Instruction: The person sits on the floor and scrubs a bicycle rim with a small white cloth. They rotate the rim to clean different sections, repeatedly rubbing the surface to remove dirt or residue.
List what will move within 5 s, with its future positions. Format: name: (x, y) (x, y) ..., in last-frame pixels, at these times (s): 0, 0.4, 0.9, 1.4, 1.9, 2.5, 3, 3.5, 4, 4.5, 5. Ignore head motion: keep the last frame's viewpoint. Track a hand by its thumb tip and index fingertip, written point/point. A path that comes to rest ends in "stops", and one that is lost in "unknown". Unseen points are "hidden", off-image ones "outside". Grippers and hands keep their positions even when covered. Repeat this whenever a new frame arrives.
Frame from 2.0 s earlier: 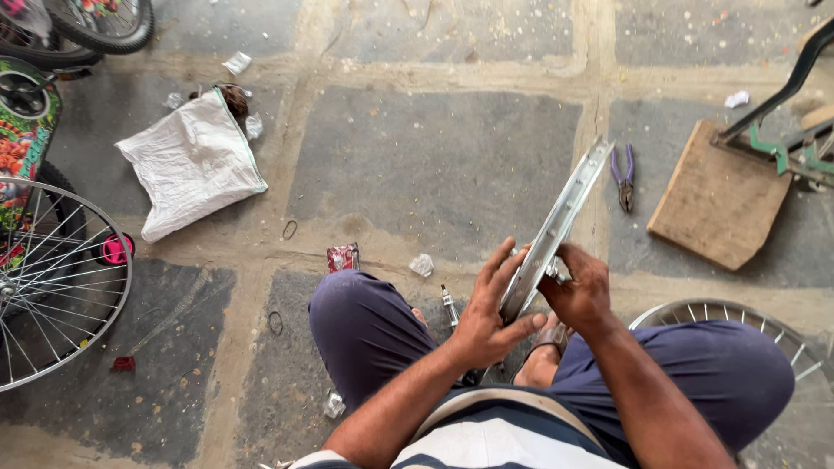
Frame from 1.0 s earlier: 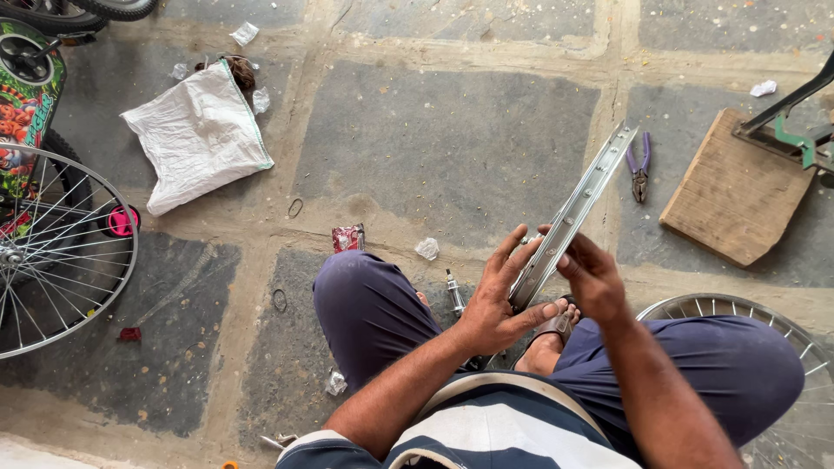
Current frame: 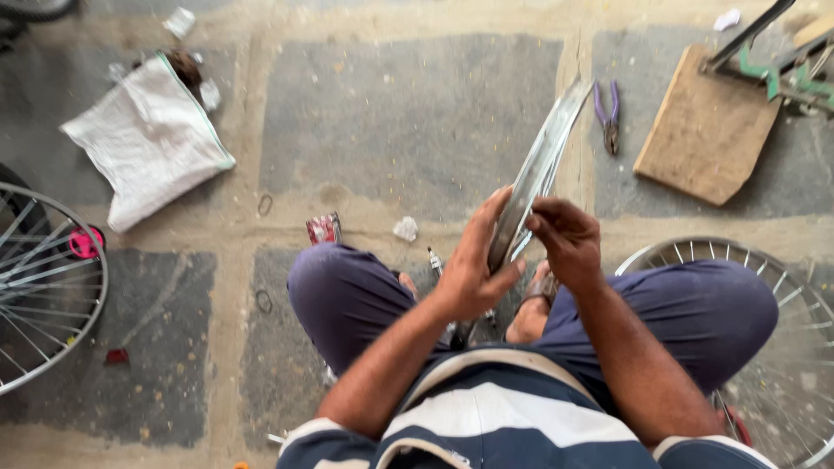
silver spoked bicycle wheel rim: (529, 189) (519, 197) (524, 184) (529, 194) (527, 202) (540, 210) (539, 206) (542, 214) (543, 219) (554, 207) (542, 211)
small silver spoke key: (532, 212) (536, 206) (534, 205) (548, 209) (538, 217) (564, 240) (554, 222) (559, 241) (558, 240) (556, 239) (548, 228)
left hand: (520, 265)/(500, 190) (479, 216)/(497, 193) (529, 267)/(502, 186) (502, 231)/(504, 185) (524, 224)/(542, 217) (521, 216)/(546, 220) (512, 220)/(540, 216) (496, 206)/(547, 218) (521, 225)/(548, 233) (516, 225)/(544, 219) (492, 215)/(539, 220)
right hand: (532, 222)/(531, 207) (524, 207)/(543, 200) (524, 213)/(534, 195) (521, 201)/(539, 190) (533, 240)/(519, 190) (540, 248)/(529, 202) (527, 238)/(529, 205) (518, 231)/(542, 224) (534, 256)/(525, 210) (527, 233)/(551, 224) (530, 246)/(533, 216)

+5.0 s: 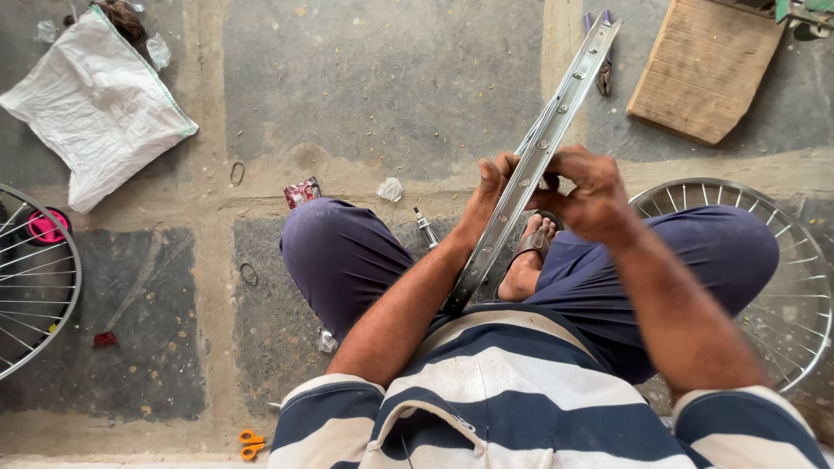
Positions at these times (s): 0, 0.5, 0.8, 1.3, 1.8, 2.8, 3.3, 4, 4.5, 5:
silver spoked bicycle wheel rim: (537, 159) (529, 140) (511, 149) (520, 141) (520, 145) (535, 132) (548, 141) (532, 131) (542, 144) (534, 139)
small silver spoke key: (545, 177) (536, 167) (531, 161) (531, 166) (530, 170) hidden hidden hidden hidden (542, 172)
left hand: (483, 168)/(533, 169) (558, 156)/(525, 72) (530, 199)/(499, 112) (516, 215)/(476, 131) (525, 218)/(485, 138) (542, 212)/(515, 133) (540, 219)/(520, 139) (537, 214)/(515, 134) (542, 224)/(520, 148) (535, 224)/(508, 149)
right hand: (526, 197)/(528, 165) (524, 184)/(525, 169) (540, 168)/(531, 153) (527, 146)/(507, 138) (499, 163)/(516, 155) (519, 159)/(524, 130) (522, 159)/(538, 151) (530, 158)/(541, 139) (518, 166)/(522, 143) (533, 164)/(542, 165)

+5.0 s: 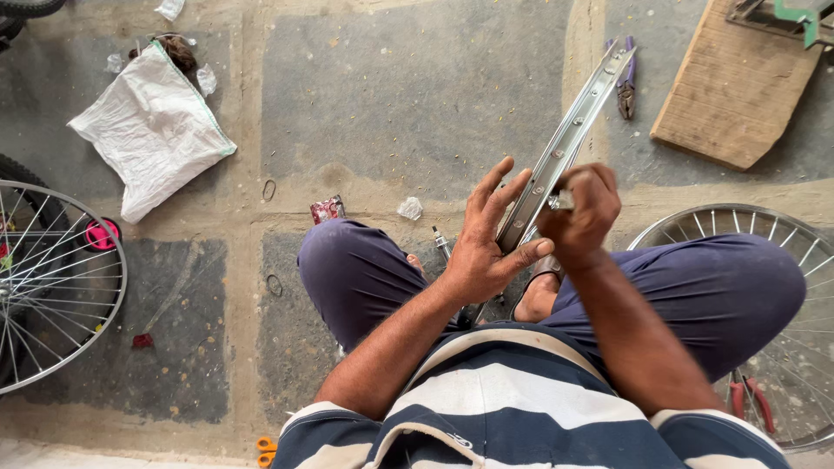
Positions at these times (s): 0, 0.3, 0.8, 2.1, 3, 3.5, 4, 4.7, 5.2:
silver spoked bicycle wheel rim: (553, 167) (558, 152) (555, 152) (562, 150) (567, 166) (580, 170) (548, 178) (590, 170) (584, 176)
left hand: (549, 253)/(524, 177) (551, 245)/(528, 169) (555, 243)/(530, 168) (545, 243)/(538, 160) (541, 259)/(536, 181) (542, 270)/(534, 187) (527, 229)/(537, 208) (563, 186)/(583, 178) (570, 167)/(584, 162)
right hand: (552, 190)/(562, 192) (559, 187)/(561, 173) (545, 172)/(562, 148) (549, 163)/(573, 147) (571, 212)/(571, 197) (564, 227)/(551, 186) (542, 213)/(552, 202) (568, 192)/(591, 180) (558, 187)/(595, 193)

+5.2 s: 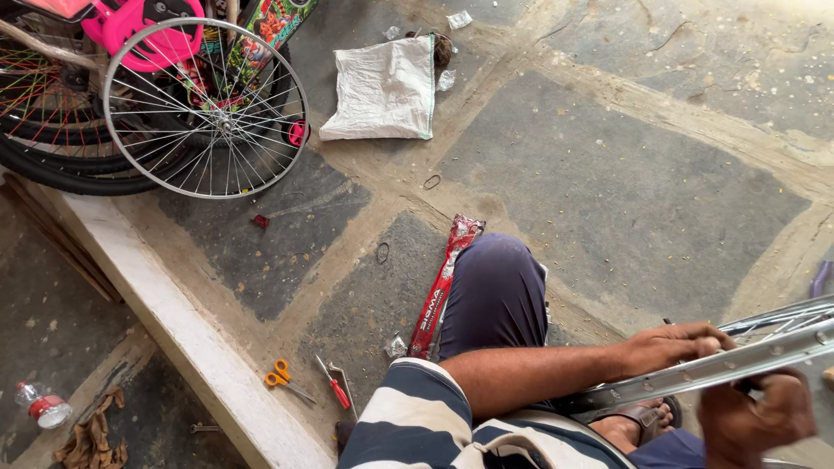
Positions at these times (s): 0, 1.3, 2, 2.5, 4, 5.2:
silver spoked bicycle wheel rim: (730, 361) (719, 336) (728, 348) (727, 336) (712, 357) (742, 341)
small silver spoke key: hidden (683, 394) hidden hidden (778, 355) hidden
left hand: (713, 345)/(725, 352) (720, 380)/(732, 297) (673, 400)/(696, 320) (663, 398)/(675, 315) (640, 405)/(654, 360) (667, 385)/(675, 330)
right hand: (710, 349)/(743, 380) (662, 369)/(682, 368) (715, 368)/(696, 351) (694, 366)/(679, 340) (800, 366)/(794, 366) (727, 360)/(722, 341)

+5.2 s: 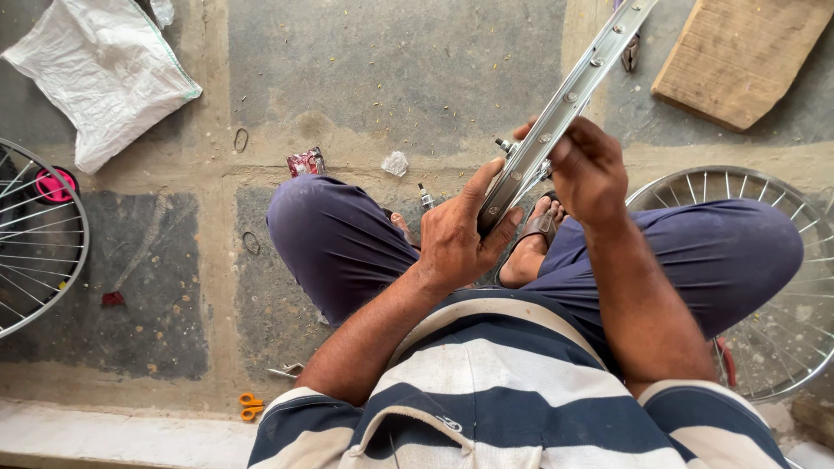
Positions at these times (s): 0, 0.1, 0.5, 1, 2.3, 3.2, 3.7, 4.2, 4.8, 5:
silver spoked bicycle wheel rim: (556, 120) (557, 121) (562, 125) (566, 128) (541, 123) (555, 129) (555, 125) (574, 133) stops
left hand: (518, 212)/(494, 157) (523, 216)/(496, 162) (529, 221)/(507, 167) (526, 225)/(506, 174) (509, 218)/(487, 172) (506, 245)/(484, 201) (498, 251)/(480, 212) (519, 248)/(487, 173) (557, 229)/(520, 136) (556, 231)/(519, 140)
right hand: (554, 148)/(543, 129) (528, 148)/(546, 135) (563, 166)/(568, 143) (549, 175)/(536, 133) (522, 169)/(522, 134) (579, 143)/(591, 127) (575, 124)/(564, 98) (573, 159)/(573, 114) (568, 149)/(581, 144) (585, 146)/(574, 119)

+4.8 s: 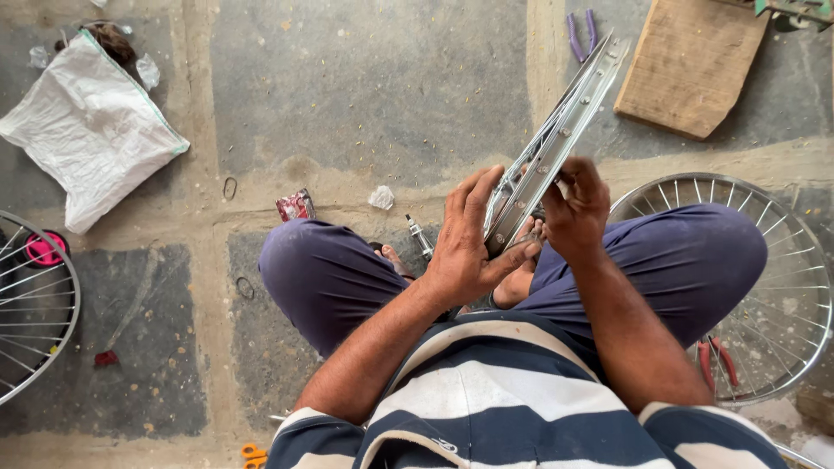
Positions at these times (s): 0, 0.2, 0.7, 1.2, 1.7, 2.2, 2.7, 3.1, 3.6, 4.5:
small silver spoke key: hidden hidden (560, 183) hidden hidden hidden hidden (555, 182) (598, 148) hidden
left hand: (536, 253)/(494, 171) (535, 254)/(493, 173) (530, 249)/(493, 175) (526, 249)/(486, 172) (527, 251)/(489, 180) (527, 251)/(487, 178) (530, 257)/(490, 178) (505, 277)/(475, 209) (500, 247)/(481, 193) (520, 236)/(486, 178)
right hand: (540, 178)/(551, 173) (555, 175)/(542, 151) (511, 170)/(551, 174) (540, 189)/(535, 143) (519, 183)/(535, 160) (541, 175)/(531, 158) (534, 195)/(536, 156) (518, 182)/(540, 171) (596, 166)/(609, 153) (523, 206)/(506, 178)

